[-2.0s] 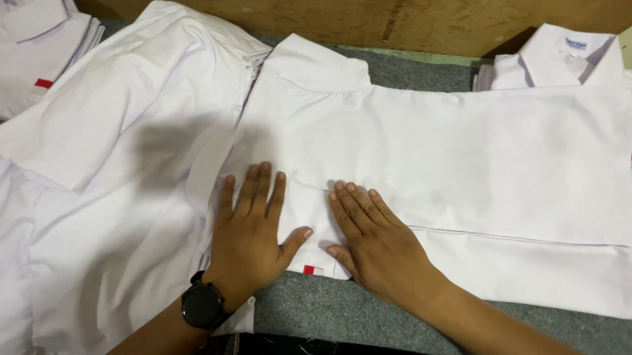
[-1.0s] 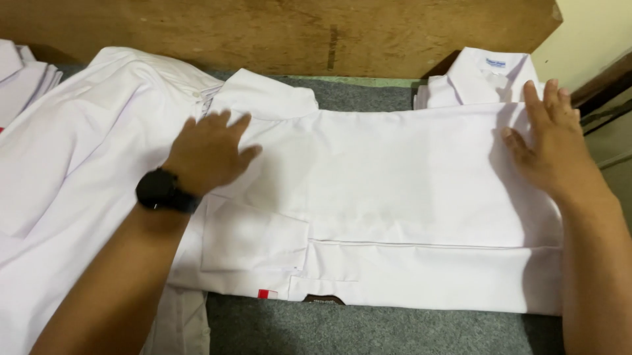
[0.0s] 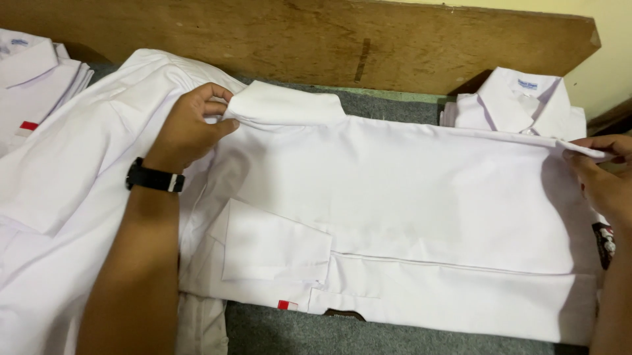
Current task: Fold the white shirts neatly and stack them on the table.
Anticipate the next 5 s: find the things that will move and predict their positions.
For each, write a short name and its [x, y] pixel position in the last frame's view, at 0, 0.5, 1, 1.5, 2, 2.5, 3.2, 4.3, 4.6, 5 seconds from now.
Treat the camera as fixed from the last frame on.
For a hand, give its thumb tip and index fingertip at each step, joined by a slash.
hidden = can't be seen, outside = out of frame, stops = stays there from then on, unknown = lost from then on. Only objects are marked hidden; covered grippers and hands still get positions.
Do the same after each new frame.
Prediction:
white short-sleeved shirt: [390, 222] [383, 256] [386, 253] [393, 261] [373, 259] [368, 257] [371, 242] stops
left hand: [236, 123]/[233, 108] [200, 206]/[221, 192] [263, 154]/[254, 139] [196, 252]/[196, 181] [211, 164]/[195, 177] [212, 158]/[203, 172] [360, 253]/[361, 198] [358, 281]/[382, 212] [353, 277]/[382, 212] [325, 231]/[371, 189]
right hand: [570, 150]/[576, 146] [575, 258]/[578, 252] [418, 238]/[412, 220] [367, 282]/[338, 273] [569, 226]/[579, 222] [569, 209]/[579, 232] [489, 226]/[502, 182] [367, 238]/[366, 233] [383, 244]/[384, 237] [345, 341]/[320, 325]

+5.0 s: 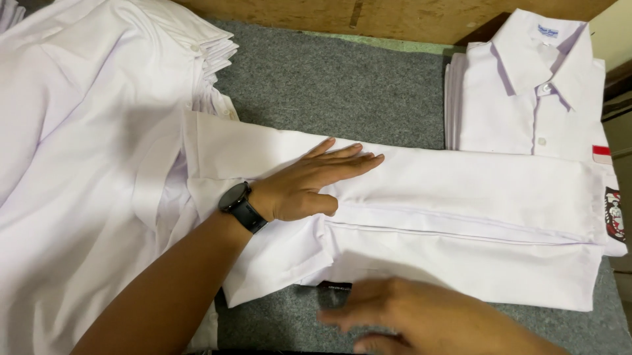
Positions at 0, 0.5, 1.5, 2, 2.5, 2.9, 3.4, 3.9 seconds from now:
left hand: [326, 206]/[380, 158] [329, 207]/[381, 153] [332, 200]/[379, 151] [333, 199]/[378, 150] [342, 183]/[375, 144] [345, 182]/[377, 144] [357, 182]/[382, 156] [444, 222]/[473, 180]
right hand: [353, 333]/[323, 314] [354, 206]/[359, 204] [357, 208]/[356, 206] [364, 258]/[354, 257] [337, 207]/[335, 196] [337, 199]/[340, 197] [321, 340]/[312, 331] [455, 213]/[463, 201]

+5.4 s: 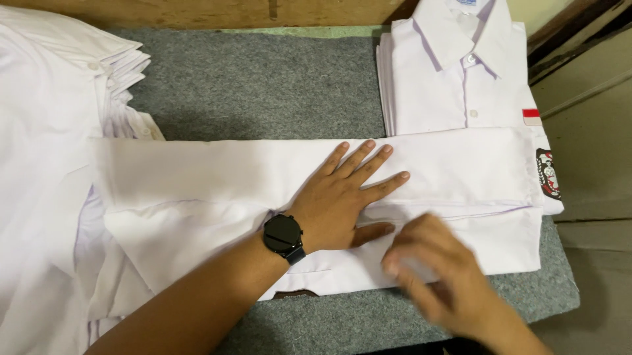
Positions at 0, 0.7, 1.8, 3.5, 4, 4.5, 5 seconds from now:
left hand: [393, 229]/[408, 174] [254, 190]/[238, 134] [255, 191]/[195, 123] [210, 180]/[215, 123] [216, 203]/[198, 137] [128, 148]/[133, 95] [114, 144]/[144, 113]
right hand: [386, 270]/[389, 265] [311, 197]/[309, 145] [236, 131]/[241, 132] [280, 351]/[267, 324] [253, 172]/[246, 168] [220, 217]/[240, 226] outside/[210, 339]

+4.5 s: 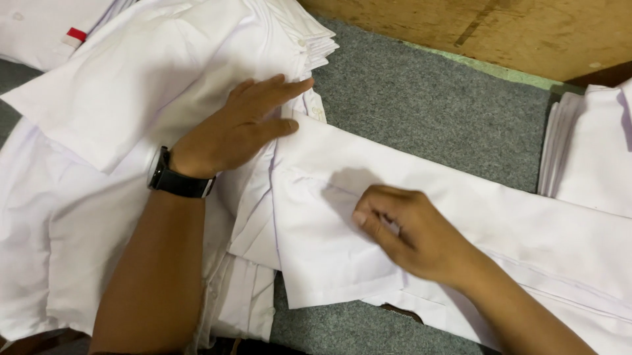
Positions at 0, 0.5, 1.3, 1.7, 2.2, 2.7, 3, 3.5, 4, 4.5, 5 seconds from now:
white short-sleeved shirt: [454, 248] [454, 248] [440, 253] [452, 258] [461, 260] [462, 250] stops
left hand: [296, 128]/[312, 82] [286, 120]/[310, 99] [315, 165]/[309, 179] [326, 158]/[329, 130] [333, 155]/[323, 111] [376, 222]/[388, 164] [378, 241]/[383, 171] [361, 225]/[379, 168] [365, 226]/[378, 168] [355, 191]/[371, 148] [360, 199]/[367, 151]
right hand: [357, 219]/[368, 233] [317, 354]/[300, 324] [354, 216]/[350, 205] [387, 208]/[379, 160] [390, 186]/[406, 144] [386, 203]/[385, 178] [381, 224]/[381, 206] [367, 220]/[366, 206] [376, 209]/[377, 221] [380, 241]/[370, 199] [400, 233]/[429, 174]

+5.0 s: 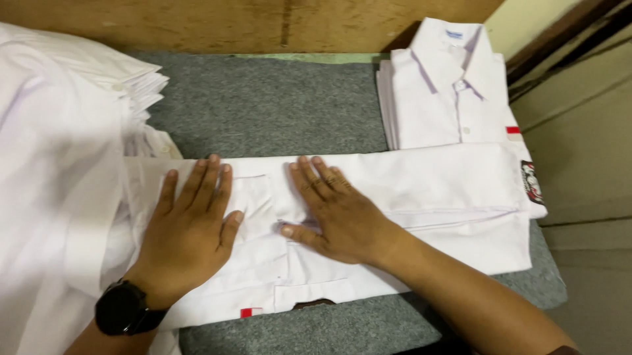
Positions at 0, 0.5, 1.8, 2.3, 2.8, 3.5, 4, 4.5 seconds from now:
white short-sleeved shirt: [331, 227] [331, 227] [331, 227] [331, 227] [331, 227] [331, 227] [319, 209] [307, 218]
left hand: [238, 217]/[227, 170] [244, 214]/[235, 168] [372, 234]/[375, 191] [367, 233]/[367, 220] [443, 275]/[449, 250] [408, 259]/[408, 203] [411, 259]/[405, 201] [407, 262]/[400, 201]
right hand: [285, 233]/[293, 168] [482, 192]/[503, 152] [501, 189]/[515, 194] [537, 235]/[538, 231] [493, 259]/[495, 258] [523, 223]/[523, 214] [495, 179]/[503, 187] [488, 185]/[471, 188]

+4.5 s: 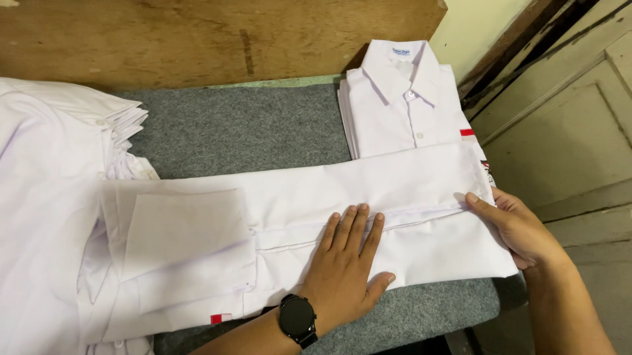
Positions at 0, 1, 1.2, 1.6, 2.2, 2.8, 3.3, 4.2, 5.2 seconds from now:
white short-sleeved shirt: [296, 237] [357, 253] [373, 253] [317, 252] [292, 236] [291, 234] [290, 240] [293, 246] [299, 246]
left hand: [393, 274]/[381, 216] [380, 264]/[376, 210] [390, 255]/[380, 210] [375, 254]/[377, 218] [228, 196]/[235, 196] [210, 215]/[195, 179] [269, 238]/[241, 192] [217, 194]/[198, 194] [222, 214]/[194, 234]
right hand: [466, 196]/[453, 200] [551, 181]/[520, 180] [541, 169]/[515, 180] [403, 182]/[401, 164] [231, 283]/[249, 204] [373, 281]/[370, 244] [354, 147]/[355, 168] [308, 256]/[306, 201] [241, 242]/[251, 234]

